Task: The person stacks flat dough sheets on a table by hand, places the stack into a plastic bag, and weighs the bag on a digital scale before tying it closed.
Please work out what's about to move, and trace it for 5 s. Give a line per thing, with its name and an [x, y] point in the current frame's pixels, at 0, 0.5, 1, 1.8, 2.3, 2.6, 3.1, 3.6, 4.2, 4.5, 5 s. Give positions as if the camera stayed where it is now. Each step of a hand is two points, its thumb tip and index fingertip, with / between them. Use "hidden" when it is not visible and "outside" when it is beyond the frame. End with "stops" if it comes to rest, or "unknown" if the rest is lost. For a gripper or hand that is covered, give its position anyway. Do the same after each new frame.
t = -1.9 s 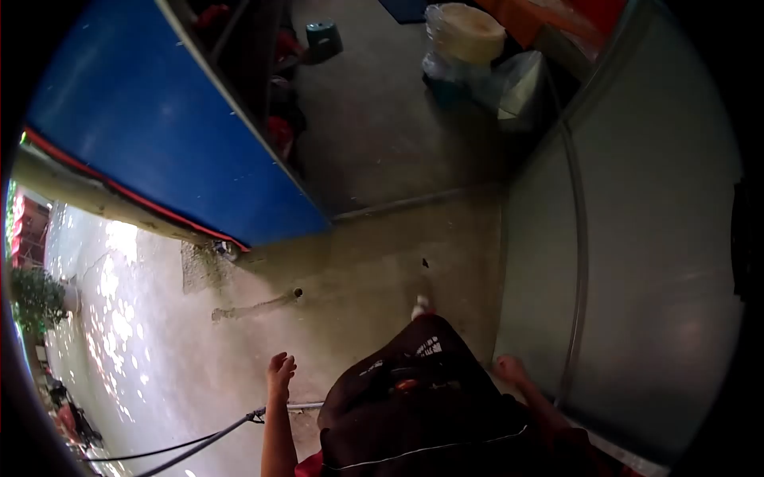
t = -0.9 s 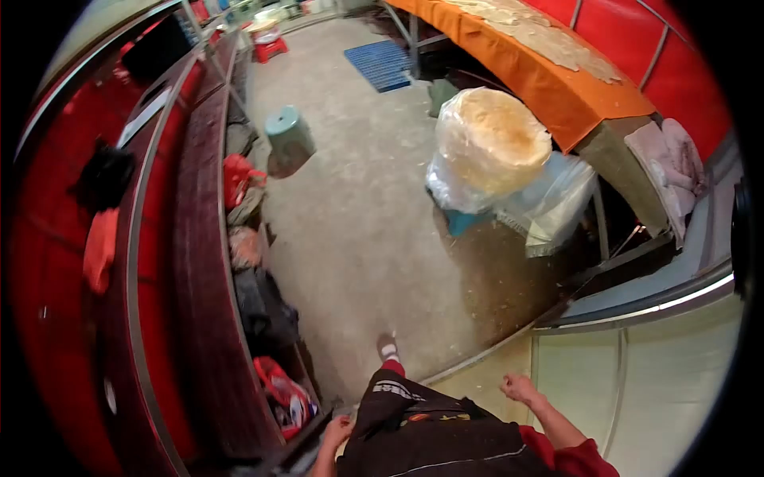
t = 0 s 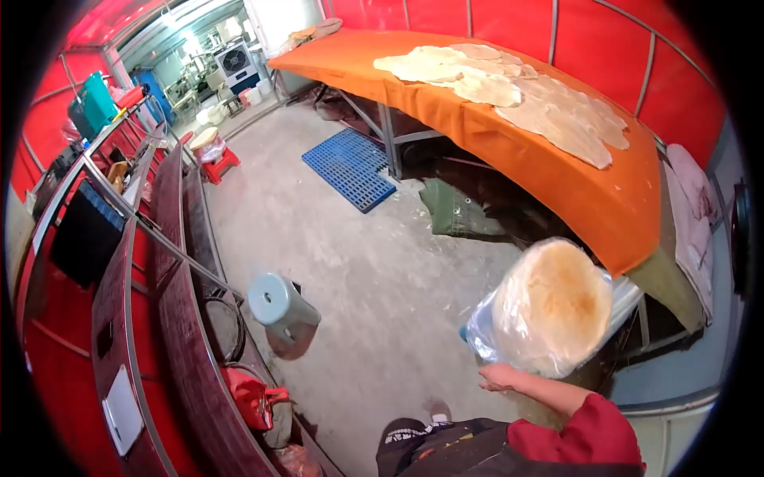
round dough sheet: [412, 68] [412, 68] [412, 68] [412, 68] [412, 68] [402, 70] [393, 68] hidden hidden hidden hidden
round dough sheet: [436, 72] [436, 72] [436, 72] [436, 72] [427, 77] [424, 75] [407, 57] [400, 63] [375, 54] stops
round dough sheet: [437, 55] [437, 55] [437, 55] [437, 55] [437, 55] [437, 55] [437, 55] [437, 55] [431, 54] [413, 50] [411, 48]

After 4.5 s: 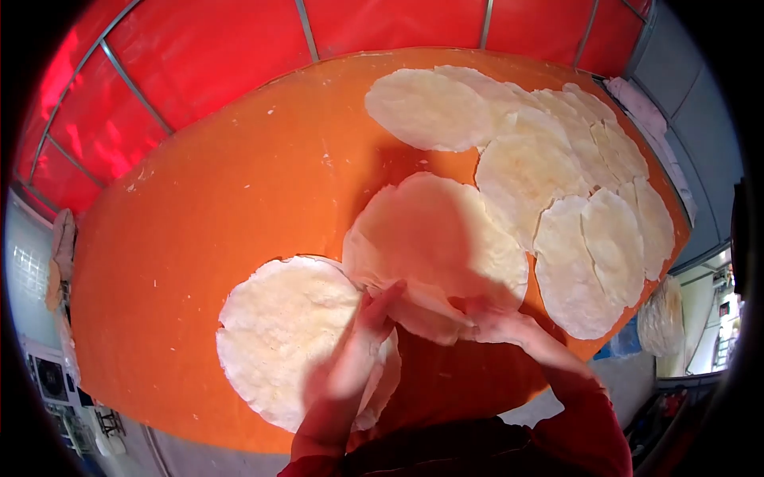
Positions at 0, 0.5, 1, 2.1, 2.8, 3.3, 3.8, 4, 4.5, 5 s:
round dough sheet: [434, 253] [437, 257] [430, 259] [285, 299] [296, 348] [313, 345] [305, 345] stops
round dough sheet: [569, 272] [569, 272] [569, 272] [569, 272] [569, 272] [569, 272] [569, 277] [524, 307] [515, 310] hidden
round dough sheet: [612, 246] [612, 246] [612, 246] [612, 246] [612, 246] [612, 246] [612, 246] [612, 246] [596, 264] [524, 303]
left hand: [393, 285]/[393, 271] [392, 311]/[389, 278] [381, 324]/[382, 289] [250, 375]/[225, 342] [255, 399]/[245, 390] [261, 394]/[249, 387] [403, 380]/[400, 362] [491, 340]/[488, 324] [481, 337]/[472, 325] [492, 334]/[482, 318]
right hand: [461, 320]/[457, 308] [446, 325]/[444, 298] [432, 326]/[423, 307] [350, 380]/[330, 362] [341, 328]/[348, 305] [427, 323]/[442, 298] [559, 343]/[557, 344] [569, 314]/[572, 301] [583, 291]/[577, 269] [495, 377]/[501, 349]

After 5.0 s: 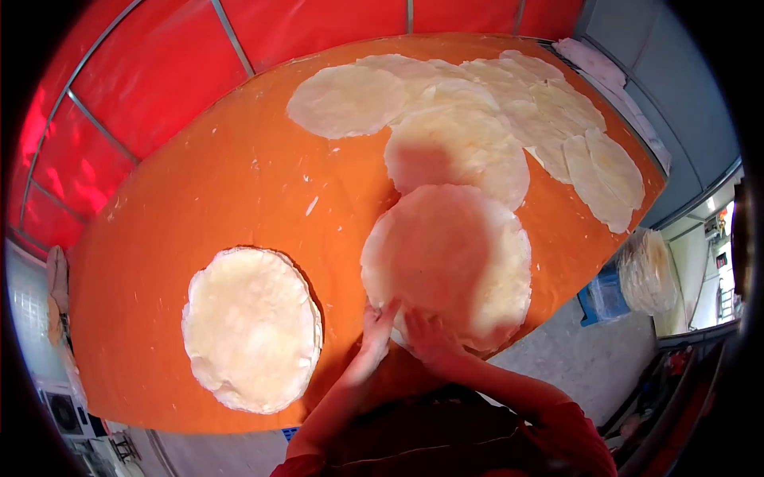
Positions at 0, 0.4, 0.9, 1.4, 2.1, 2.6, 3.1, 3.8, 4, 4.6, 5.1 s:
round dough sheet: [446, 268] [325, 251] [249, 332] stops
round dough sheet: [456, 155] [456, 155] [456, 155] [460, 148] [421, 208] [381, 243] [328, 260] hidden hidden hidden hidden
round dough sheet: [346, 101] [346, 101] [346, 101] [346, 101] [346, 101] [345, 103] [403, 227] [391, 239] stops
round dough sheet: [400, 70] [400, 70] [400, 70] [400, 70] [400, 70] [400, 70] [400, 70] [384, 87] [384, 89] [445, 123] [446, 95]
round dough sheet: hidden hidden hidden hidden [450, 117] [450, 117] [450, 117] [450, 117] [450, 117] [430, 60] hidden
left hand: [396, 298]/[389, 284] [273, 295]/[262, 269] [228, 384]/[194, 374] [266, 362]/[242, 346] [372, 255]/[378, 249] [338, 289]/[337, 287] [320, 289]/[326, 283] [338, 284]/[330, 282] [338, 283]/[328, 280] [337, 283]/[329, 279] [346, 285]/[353, 290]
right hand: [414, 345]/[413, 315] [401, 310]/[387, 292] [295, 357]/[275, 351] [478, 209]/[475, 200] [430, 255]/[425, 254] [364, 128]/[364, 126] [403, 297]/[386, 292] [391, 115]/[390, 105] [396, 108]/[395, 102] [469, 160]/[467, 144] [428, 162]/[418, 145]

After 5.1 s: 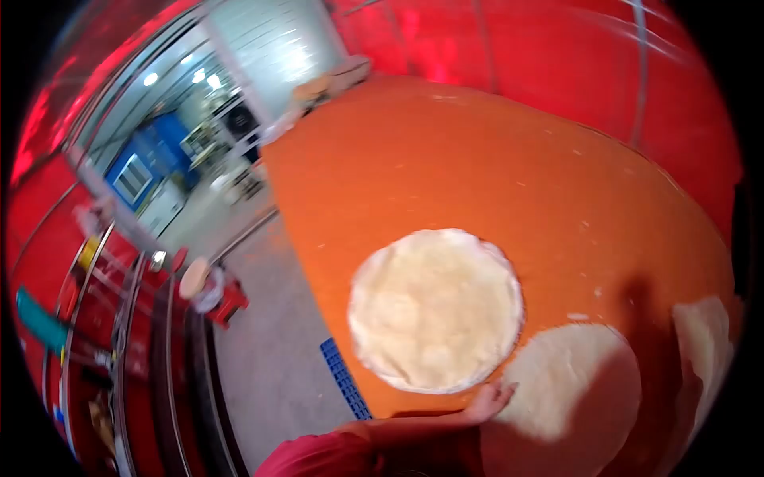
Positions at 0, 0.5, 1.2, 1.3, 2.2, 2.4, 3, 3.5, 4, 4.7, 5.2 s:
round dough sheet: [704, 364] [572, 403] [559, 418] [559, 417] [560, 430] [559, 418] [566, 408] [545, 371] [423, 300] [454, 309] [454, 309]
left hand: [513, 387]/[509, 394] [504, 379]/[510, 379] [517, 385]/[520, 373] [512, 395]/[517, 374] [514, 400]/[523, 374] [513, 391]/[519, 373] [523, 398]/[528, 389] [466, 351]/[475, 339] [352, 306]/[336, 295] [390, 305]/[387, 285] outside/[515, 474]
right hand: [645, 403]/[659, 383] [547, 444]/[554, 428] outside/[614, 476] outside/[604, 475] outside outside [593, 458]/[598, 461] [564, 442]/[591, 428] [485, 336]/[507, 325] outside unknown

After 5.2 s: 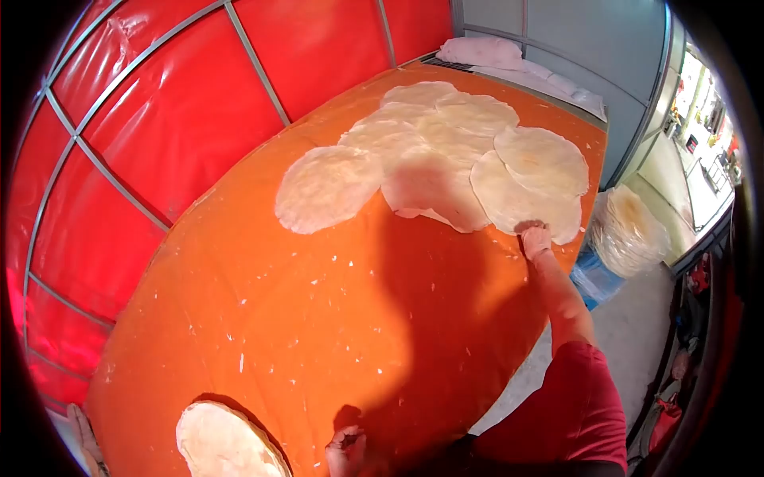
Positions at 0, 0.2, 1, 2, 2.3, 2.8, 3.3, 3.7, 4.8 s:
round dough sheet: [519, 200] [513, 207] [380, 322] hidden hidden hidden hidden hidden hidden
round dough sheet: [432, 188] [432, 188] [424, 177] [335, 352] [324, 361] [322, 369] hidden hidden hidden
round dough sheet: [328, 188] [328, 188] [328, 188] [328, 188] [320, 195] [337, 261] [343, 357] [348, 363] [173, 449]
left hand: [364, 438]/[357, 429] [380, 402]/[373, 388] [305, 365]/[307, 365] [311, 377]/[305, 376] [301, 401]/[297, 397] [303, 409]/[305, 409] [331, 437]/[320, 421] [333, 430]/[323, 420] outside
right hand: [526, 234]/[525, 226] [511, 247]/[506, 244] [428, 204]/[423, 195] [334, 361]/[323, 350] [332, 224]/[328, 213] [349, 294]/[338, 288] [375, 404]/[358, 394] [372, 418]/[358, 408] [222, 462]/[206, 456]

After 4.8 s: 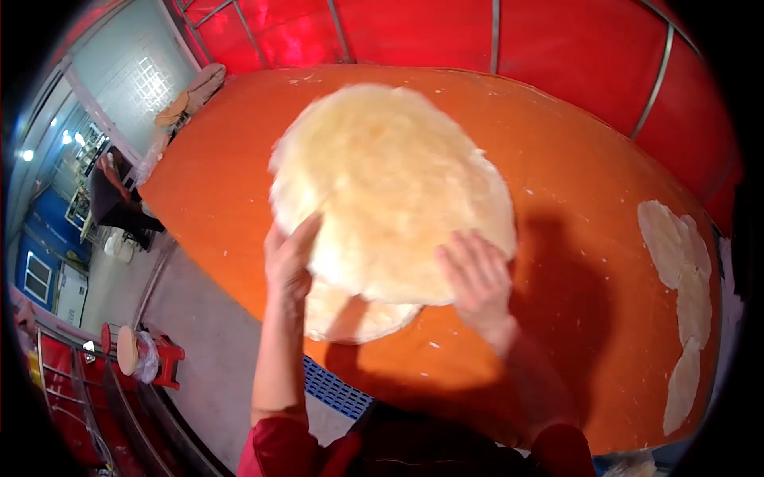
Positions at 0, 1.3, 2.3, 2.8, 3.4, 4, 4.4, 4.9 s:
round dough sheet: [392, 194] [377, 262] stops
round dough sheet: [683, 388] [683, 388] [684, 392] [674, 397] [639, 360] [616, 375] [668, 363] hidden
round dough sheet: [697, 309] [697, 309] [697, 309] [697, 309] [695, 308] [643, 332] [629, 358] [631, 364]

